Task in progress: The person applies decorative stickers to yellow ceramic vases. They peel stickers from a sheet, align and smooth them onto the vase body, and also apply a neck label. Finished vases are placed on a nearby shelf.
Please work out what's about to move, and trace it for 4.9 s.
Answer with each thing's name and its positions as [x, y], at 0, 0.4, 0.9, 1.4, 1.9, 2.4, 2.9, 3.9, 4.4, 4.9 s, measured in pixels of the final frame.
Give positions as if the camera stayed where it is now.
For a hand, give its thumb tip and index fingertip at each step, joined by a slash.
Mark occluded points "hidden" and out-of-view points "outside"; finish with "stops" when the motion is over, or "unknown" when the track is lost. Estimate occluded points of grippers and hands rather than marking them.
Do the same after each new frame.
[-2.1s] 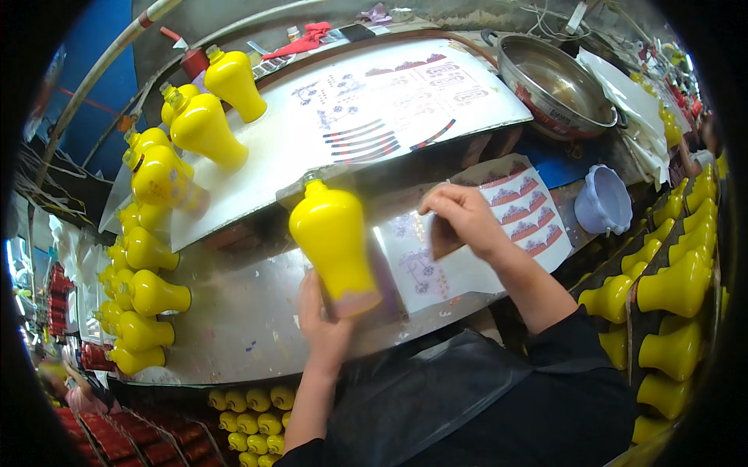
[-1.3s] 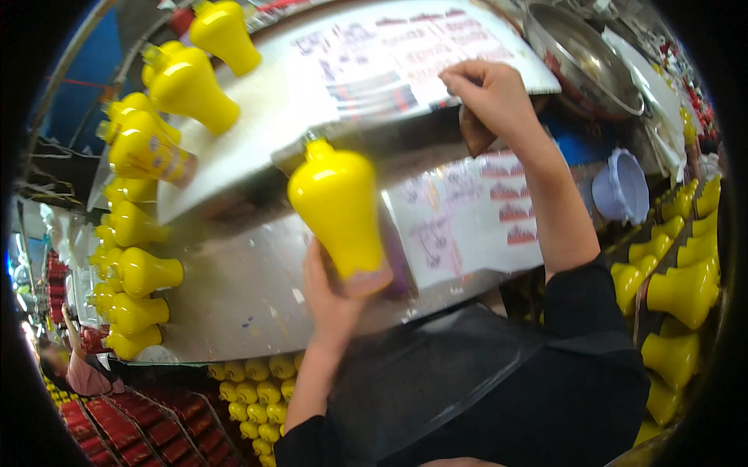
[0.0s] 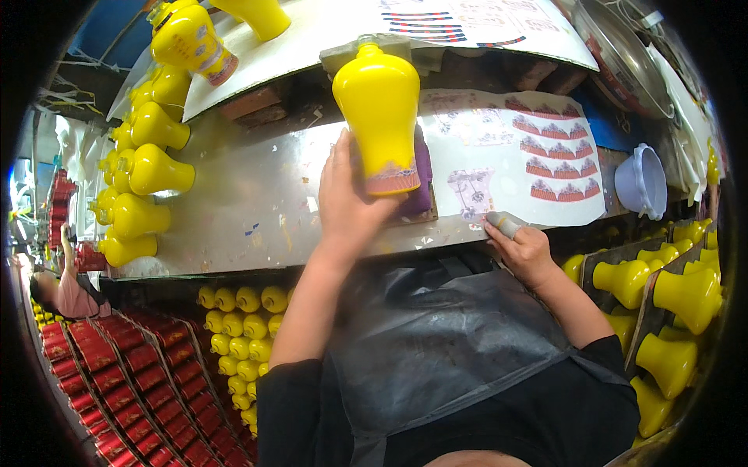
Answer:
brown scraper: hidden hidden hidden [528, 261] [514, 249] [523, 242] [647, 178] [623, 168] [551, 165] [539, 170]
lotus flower decal: [471, 193] [469, 194] [474, 203] [460, 176] [457, 225] [474, 201] [647, 151] [611, 120] [506, 114] [494, 117]
left hand: [402, 186]/[351, 130] [393, 204]/[360, 164] [399, 222]/[394, 201] [462, 202]/[463, 179] [441, 208]/[447, 194] [422, 197]/[420, 173] [371, 127]/[329, 100] [381, 130]/[342, 94] [409, 183]/[348, 129] [403, 187]/[355, 126]
right hand: [490, 244]/[484, 222] [489, 243]/[483, 210] [489, 226]/[490, 221] [495, 189]/[464, 189] [459, 201]/[457, 192] [480, 194]/[473, 188] [666, 148]/[670, 152] [626, 113]/[627, 106] [528, 105]/[527, 95] [513, 112]/[510, 103]

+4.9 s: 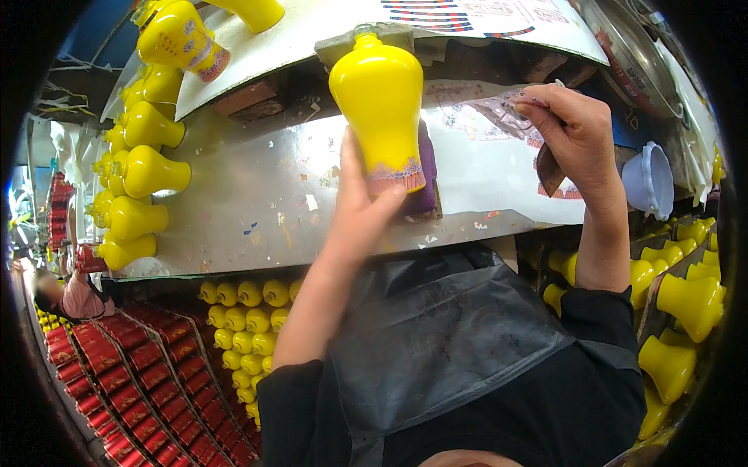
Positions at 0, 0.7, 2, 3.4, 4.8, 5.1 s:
brown scraper: [549, 170] [483, 165] [446, 156] [447, 198] stops
lotus flower decal: [503, 113] [414, 138] [395, 112] [383, 118] stops
left hand: [406, 186]/[354, 120] [387, 153]/[315, 103] [396, 115]/[366, 62] [380, 137]/[325, 91] [382, 138]/[323, 86] [378, 133]/[320, 79]
right hand: [523, 109]/[520, 98] [419, 125]/[412, 117] [394, 94]/[402, 50] [405, 144]/[427, 77] [407, 141]/[424, 77] [411, 135]/[424, 75]

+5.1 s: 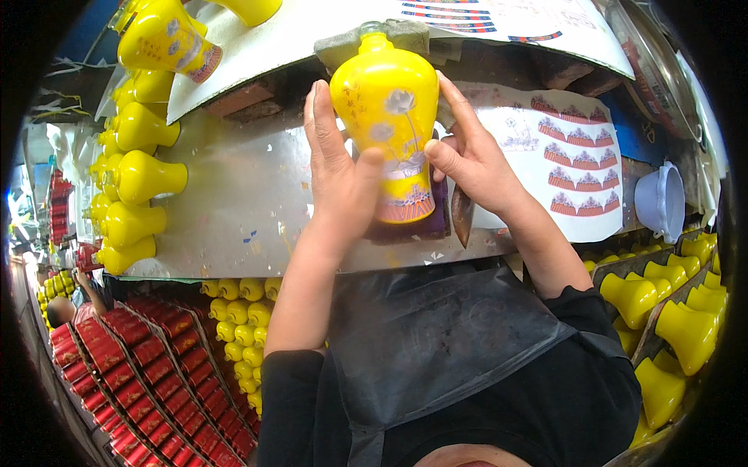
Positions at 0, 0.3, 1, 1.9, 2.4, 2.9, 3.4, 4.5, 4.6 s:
brown scraper: [462, 216] [452, 212] [454, 211] [454, 184] [458, 179] [474, 165] [471, 79] [453, 173] [473, 180]
left hand: [385, 146]/[321, 82] [389, 143]/[365, 74] [396, 147]/[363, 77] [410, 146]/[365, 78] [412, 145]/[351, 69] [415, 146]/[361, 73] [414, 143]/[364, 75] [386, 143]/[326, 101] [395, 150]/[326, 102]
right hand: [423, 148]/[438, 78] [415, 137]/[436, 75] [418, 138]/[433, 79] [409, 106]/[420, 65] [414, 107]/[416, 53] [413, 115]/[378, 75] [477, 29]/[456, 37] [463, 172]/[450, 158] [462, 148]/[451, 128]

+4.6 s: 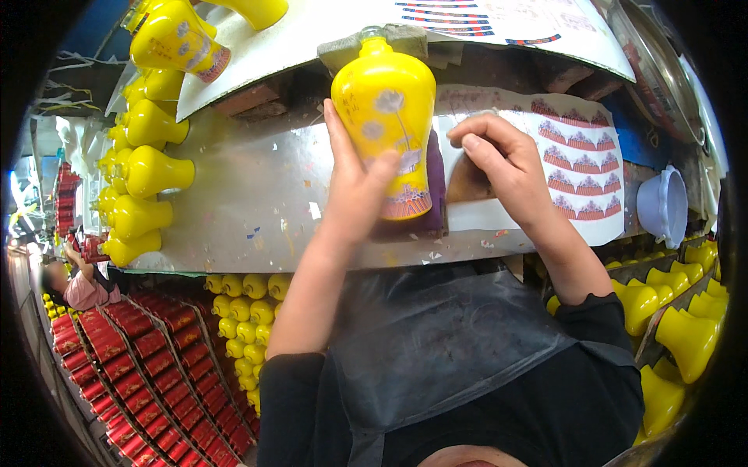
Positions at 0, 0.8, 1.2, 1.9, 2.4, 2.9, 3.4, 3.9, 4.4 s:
brown scraper: [470, 180] [464, 194] [397, 79] [450, 171] [460, 188] [450, 204] [426, 150] [385, 174] [385, 121]
lotus flower decal: [387, 127] [388, 127] [392, 128] [388, 129] [418, 124] [420, 122] [418, 118] [421, 121] [416, 140]
left hand: [393, 150]/[329, 104] [409, 153]/[327, 100] [415, 158]/[325, 102] [362, 128]/[348, 96] [390, 152]/[334, 108] [383, 151]/[343, 111] [380, 154]/[341, 112] [340, 151]/[349, 120] [416, 217]/[351, 146]
right hand: [458, 148]/[448, 130] [430, 132]/[433, 86] [415, 90]/[405, 60] [453, 173]/[457, 170] [448, 143]/[443, 120] [416, 149]/[429, 110] [439, 140]/[441, 116] [426, 205]/[395, 192] [409, 153]/[372, 136]

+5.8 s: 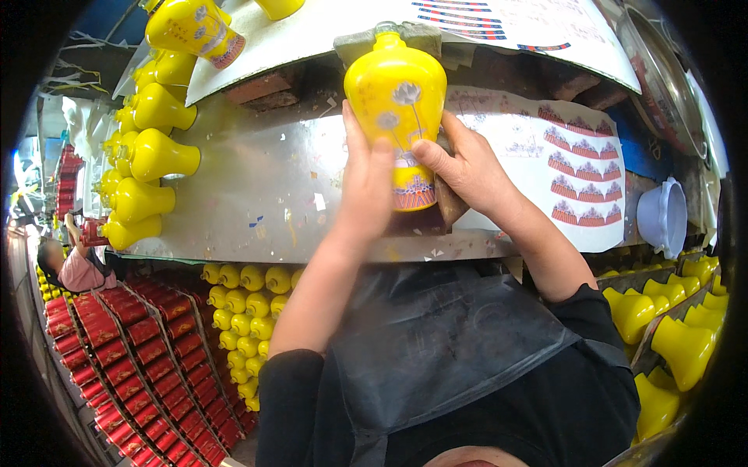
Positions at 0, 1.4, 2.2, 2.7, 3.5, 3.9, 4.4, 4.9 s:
brown scraper: [451, 203] [454, 191] [431, 76] [449, 97] [421, 73] [420, 55] [381, 141] [397, 132]
lotus flower decal: [399, 118] [396, 120] [401, 122] [410, 124] [415, 129] [418, 129] [424, 111] [421, 118]
left hand: [389, 139]/[351, 102] [425, 145]/[336, 89] [427, 141]/[331, 88] [364, 104]/[356, 77] [376, 60]/[374, 54] [383, 84]/[373, 56] [364, 71]/[372, 55] [343, 61]/[360, 51]
right hand: [416, 146]/[422, 117] [431, 137]/[442, 76] [446, 93]/[444, 67] [450, 113]/[458, 86] [429, 69]/[425, 43] [421, 38]/[419, 21] [423, 150]/[399, 133] [382, 211]/[378, 200]

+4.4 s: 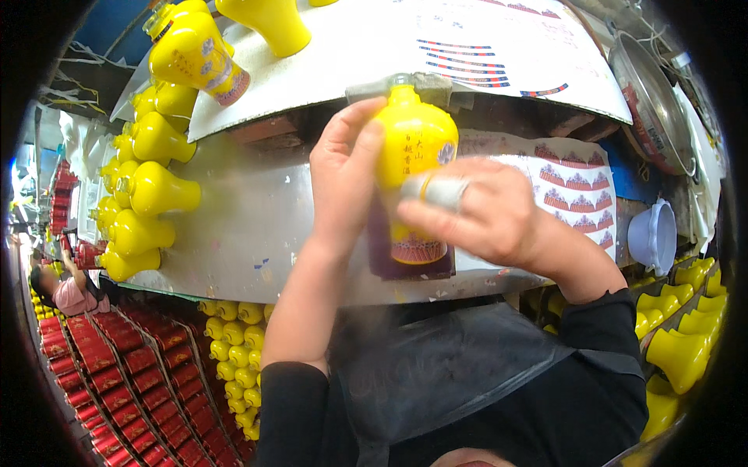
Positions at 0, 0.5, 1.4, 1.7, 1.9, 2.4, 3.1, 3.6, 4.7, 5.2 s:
brown scraper: [395, 198] [409, 188] [432, 171] [417, 236] [462, 162] [461, 149] [424, 98] [395, 192] [431, 186] [417, 216]
lotus flower decal: [432, 163] [428, 169] [412, 178] [409, 178] [408, 180] [410, 177] [425, 179] [429, 161] [418, 175] [410, 177]
left hand: [375, 122]/[381, 104] [354, 111]/[370, 99] [376, 118]/[380, 103] [374, 121]/[376, 106] [352, 122]/[373, 105] [357, 123]/[375, 104] [414, 129]/[386, 101] [372, 98]/[385, 97] [362, 118]/[374, 105] [346, 124]/[378, 109]
right hand: [434, 205]/[413, 193] [393, 262]/[389, 251] [445, 178]/[446, 154] [441, 231]/[437, 226] [462, 183]/[469, 168] [459, 162]/[473, 140] [429, 86]/[424, 67] [440, 197]/[421, 181] [452, 212]/[438, 196] [451, 217]/[442, 214]

